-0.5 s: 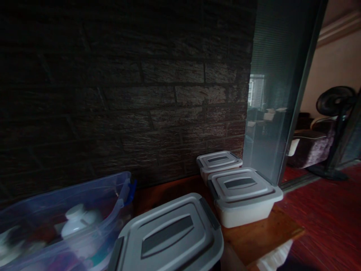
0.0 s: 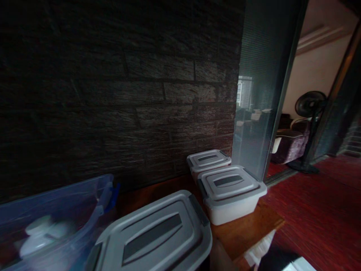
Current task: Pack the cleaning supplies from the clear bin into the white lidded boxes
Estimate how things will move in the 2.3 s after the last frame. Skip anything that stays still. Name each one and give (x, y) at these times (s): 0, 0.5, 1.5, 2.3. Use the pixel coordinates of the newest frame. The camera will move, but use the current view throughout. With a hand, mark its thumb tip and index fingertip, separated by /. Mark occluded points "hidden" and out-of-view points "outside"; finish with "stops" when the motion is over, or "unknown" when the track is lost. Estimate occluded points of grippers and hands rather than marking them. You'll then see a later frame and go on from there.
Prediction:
white box with gray latched lid: (153, 241) (210, 166) (233, 171) (238, 172)
right hand: outside/(185, 232) (244, 186)/(241, 173) (256, 180)/(250, 170) (260, 182)/(254, 172)

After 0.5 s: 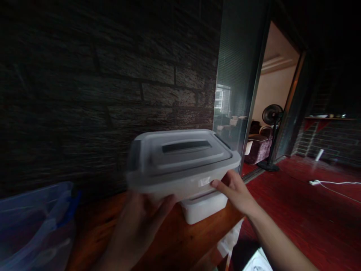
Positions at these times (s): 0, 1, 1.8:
white box with gray latched lid: (183, 167) (207, 172) (211, 172)
right hand: (212, 184)/(211, 172) (226, 178)/(222, 170) (229, 180)/(225, 172)

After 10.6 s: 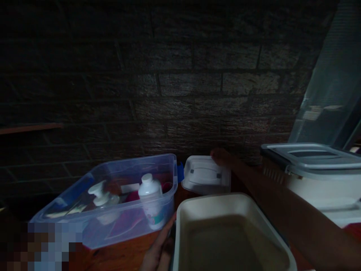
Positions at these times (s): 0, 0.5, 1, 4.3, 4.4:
white plastic box base: hidden hidden (228, 235) (209, 216) (211, 217)
pink cleaning cloth: (131, 205) (131, 205) (131, 205) (181, 150) (194, 155)

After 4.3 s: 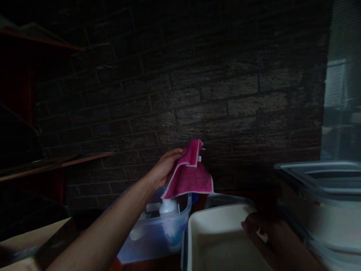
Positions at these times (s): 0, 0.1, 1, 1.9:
white plastic box base: (223, 241) (224, 241) (235, 263) (235, 263)
pink cleaning cloth: (190, 173) (199, 178) (224, 224) (242, 233)
left hand: (187, 155)/(186, 155) (197, 158)/(196, 158) (226, 203)/(226, 208) (222, 226)/(224, 225)
right hand: (247, 227)/(247, 234) (250, 220)/(247, 225) (244, 206)/(243, 211) (249, 207)/(247, 207)

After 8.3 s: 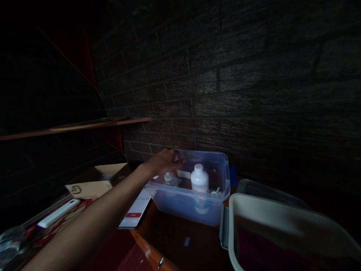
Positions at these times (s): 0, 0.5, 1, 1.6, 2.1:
clear pump soap bottle: (170, 181) (172, 169) (198, 160) (342, 174) (303, 187)
left hand: (186, 163)/(181, 164) (172, 154)/(170, 156) (231, 88)/(217, 107) (322, 167)/(307, 155) (302, 199)/(302, 180)

